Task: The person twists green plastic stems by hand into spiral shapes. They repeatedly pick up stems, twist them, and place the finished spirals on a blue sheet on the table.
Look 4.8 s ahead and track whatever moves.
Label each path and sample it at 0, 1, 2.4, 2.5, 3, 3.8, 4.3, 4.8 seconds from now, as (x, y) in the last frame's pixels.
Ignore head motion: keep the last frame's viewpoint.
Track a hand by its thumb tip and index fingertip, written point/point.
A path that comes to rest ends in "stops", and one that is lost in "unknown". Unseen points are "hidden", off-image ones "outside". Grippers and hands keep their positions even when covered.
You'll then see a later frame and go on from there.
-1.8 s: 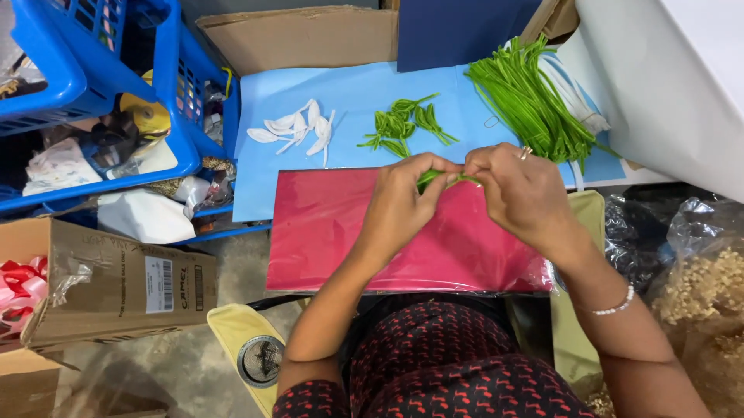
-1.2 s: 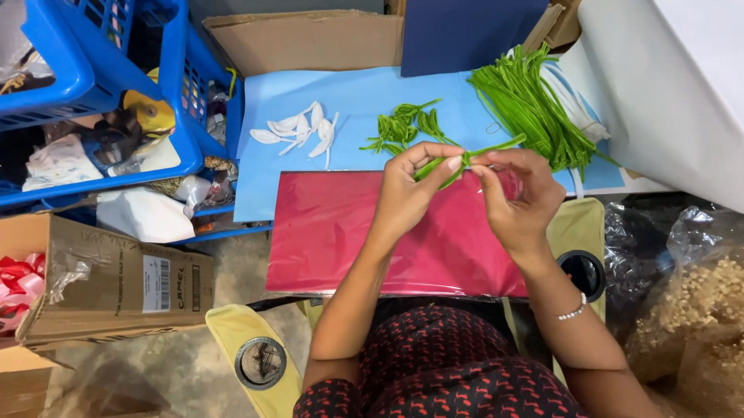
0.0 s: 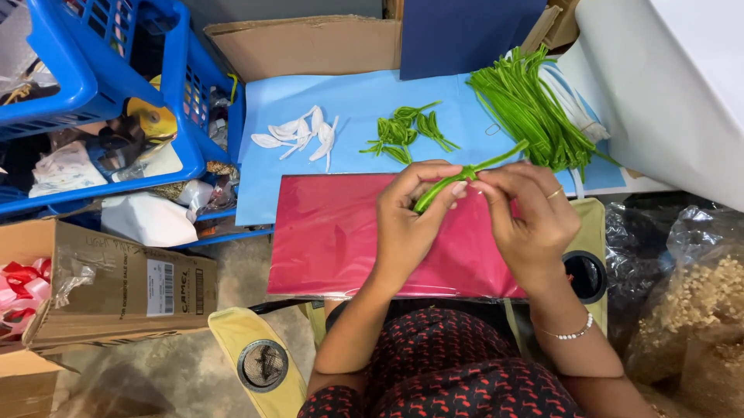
green pipe-cleaner leaf: (465, 174) (472, 212) (466, 222) (467, 198) (461, 181) (448, 177) (435, 175) (420, 162)
left hand: (461, 185)/(457, 168) (465, 208)/(467, 189) (457, 219)/(461, 195) (442, 200)/(442, 181) (457, 182)/(447, 162) (444, 182)/(448, 163) (429, 174)/(432, 151) (418, 167)/(415, 149)
right hand: (478, 174)/(484, 174) (475, 206)/(476, 198) (477, 216)/(468, 214) (487, 201)/(482, 201) (460, 190)/(467, 171) (455, 177)/(457, 169) (444, 186)/(457, 159) (423, 206)/(443, 183)

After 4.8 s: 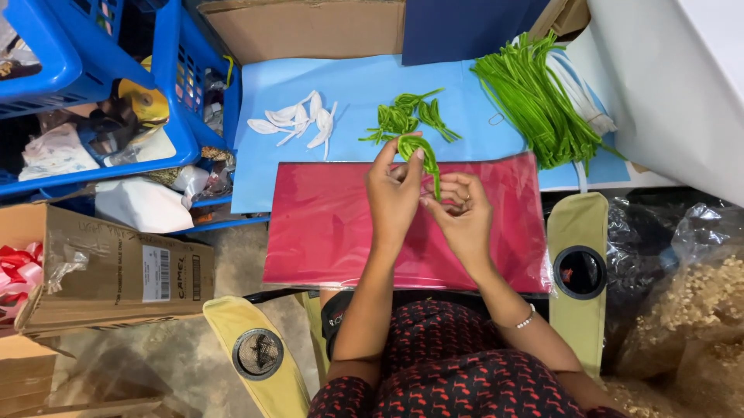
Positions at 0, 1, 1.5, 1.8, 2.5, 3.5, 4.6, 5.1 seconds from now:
green pipe-cleaner leaf: (421, 153) (456, 177) (458, 177) (456, 179) (458, 179) (451, 172) (459, 174) (455, 179)
left hand: (418, 159)/(416, 139) (454, 163)/(461, 142) (449, 165)/(455, 145) (447, 169)/(457, 149) (449, 173)/(457, 152) (457, 177)/(448, 152) (450, 167)/(458, 156) (447, 174)/(464, 151)
right hand: (424, 199)/(444, 175) (465, 158)/(468, 151) (469, 155)/(468, 155) (457, 165)/(459, 161) (462, 163)/(460, 155) (465, 157)/(469, 156) (468, 156)/(465, 150) (461, 169)/(464, 159)

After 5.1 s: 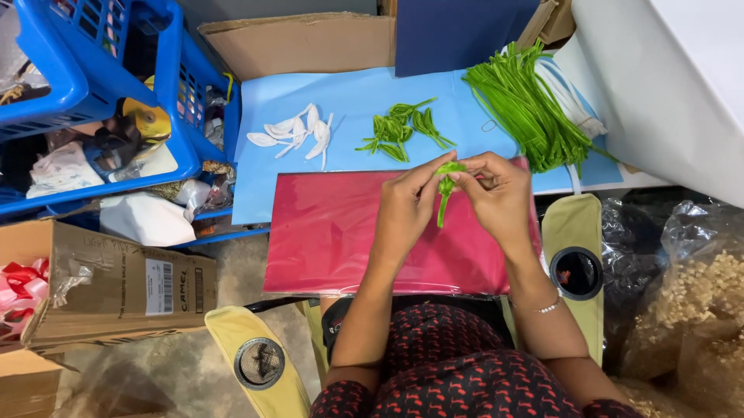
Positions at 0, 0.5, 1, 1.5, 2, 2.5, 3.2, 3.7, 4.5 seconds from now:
green pipe-cleaner leaf: (448, 182) (478, 159) (490, 176) (494, 181) (486, 189) (495, 164) (493, 182) (486, 167) (483, 168)
left hand: (439, 177)/(454, 154) (452, 186)/(447, 173) (457, 187)/(458, 182) (462, 187)/(460, 178) (460, 193)/(463, 188) (461, 186)/(464, 173) (458, 195)/(461, 192) (465, 191)/(467, 187) (458, 186)/(457, 174)
right hand: (454, 172)/(456, 163) (486, 158)/(496, 156) (464, 174)/(472, 166) (470, 174)/(478, 169) (470, 180)/(466, 182) (471, 165)/(475, 163) (466, 183)/(473, 180) (465, 175)/(463, 161) (466, 173)/(467, 163)

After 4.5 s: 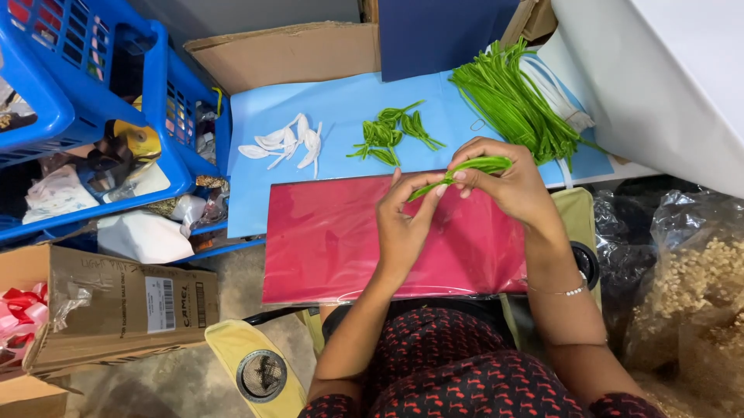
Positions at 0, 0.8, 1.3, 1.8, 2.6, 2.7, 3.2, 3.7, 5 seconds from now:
green pipe-cleaner leaf: (467, 170) (433, 189) (424, 180) (426, 184) (429, 183) (430, 185) (417, 165) (421, 180) (425, 189)
left hand: (444, 188)/(442, 177) (427, 181)/(431, 163) (415, 170)/(423, 158) (420, 174)/(431, 158) (427, 169)/(430, 158) (426, 171)/(431, 160) (412, 164)/(420, 149) (418, 171)/(426, 149) (419, 180)/(432, 158)
right hand: (451, 175)/(451, 165) (436, 170)/(437, 164) (426, 174)/(430, 155) (439, 163)/(439, 153) (437, 167)/(439, 153) (435, 169)/(438, 152) (435, 161)/(436, 155) (439, 158)/(432, 154) (437, 173)/(440, 167)

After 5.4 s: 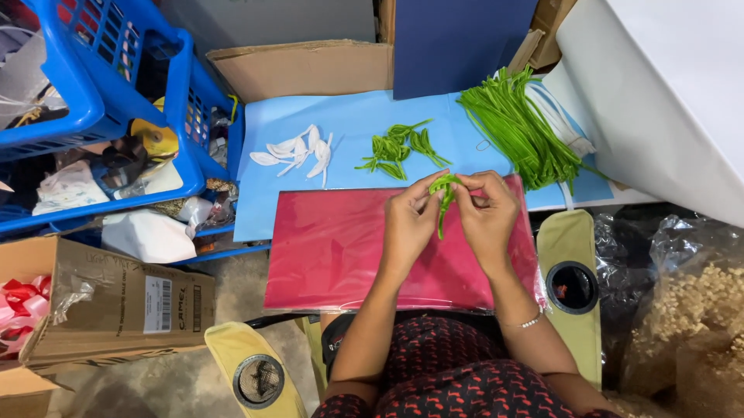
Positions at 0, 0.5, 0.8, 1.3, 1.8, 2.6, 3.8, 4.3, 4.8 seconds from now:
green pipe-cleaner leaf: (444, 195) (435, 197) (405, 180) (410, 181) (418, 171) (397, 146) stops
green pipe-cleaner stem: hidden hidden hidden hidden hidden hidden (594, 71) (596, 69) (640, 31)
green pipe-cleaner stem: hidden hidden hidden hidden hidden hidden (573, 74) (580, 51) (614, 31)
green pipe-cleaner stem: hidden hidden hidden hidden hidden hidden (548, 77) (540, 60) (557, 52)
left hand: (441, 196)/(448, 170) (439, 192)/(437, 173) (405, 181)/(401, 168) (426, 194)/(421, 179) (417, 201)/(397, 191) (379, 265)/(384, 251) (399, 259)/(406, 245) (401, 260)/(408, 244) (405, 260)/(413, 246)
right hand: (455, 183)/(459, 179) (440, 182)/(440, 180) (418, 221)/(420, 207) (428, 208)/(422, 210) (427, 198)/(429, 209) (536, 148)/(543, 140) (572, 114)/(575, 107) (605, 113)/(601, 110) (613, 91)/(609, 85)

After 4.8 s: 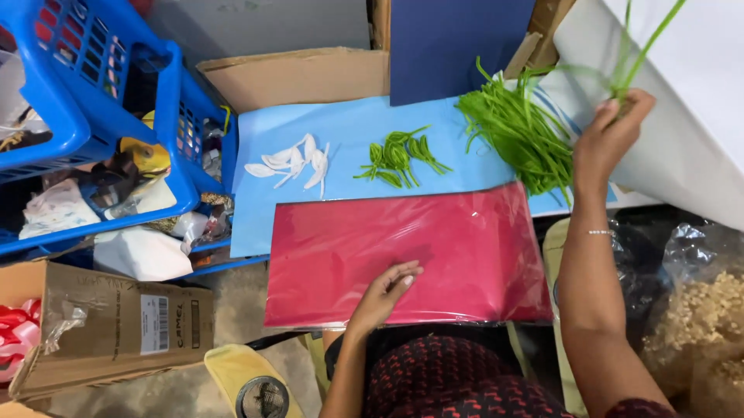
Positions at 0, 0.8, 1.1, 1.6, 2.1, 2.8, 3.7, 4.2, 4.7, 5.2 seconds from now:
green pipe-cleaner stem: (651, 44) (505, 196) (410, 230) (382, 255) (399, 269) (411, 263) (398, 257) (390, 256) (425, 237) (437, 243)
green pipe-cleaner stem: (624, 44) (478, 205) (420, 230) (417, 251) stops
green pipe-cleaner stem: (570, 70) (431, 196) (391, 252) stops
left hand: (411, 278)/(418, 262) (412, 278)/(419, 260) (427, 275)/(427, 252) (354, 208)/(373, 208) (335, 189)/(352, 170) (320, 200)/(325, 180) (315, 205)/(306, 185) (333, 197)/(327, 183) (420, 221)/(418, 202) (426, 219)/(429, 195)
right hand: (623, 105)/(619, 98) (500, 222)/(492, 223) (460, 252)/(459, 252) (418, 304)/(419, 306) (438, 326)/(424, 334) (474, 284)/(457, 275) (458, 298)/(440, 293) (460, 287)/(459, 284) (428, 236)/(434, 225) (428, 230)/(435, 223)

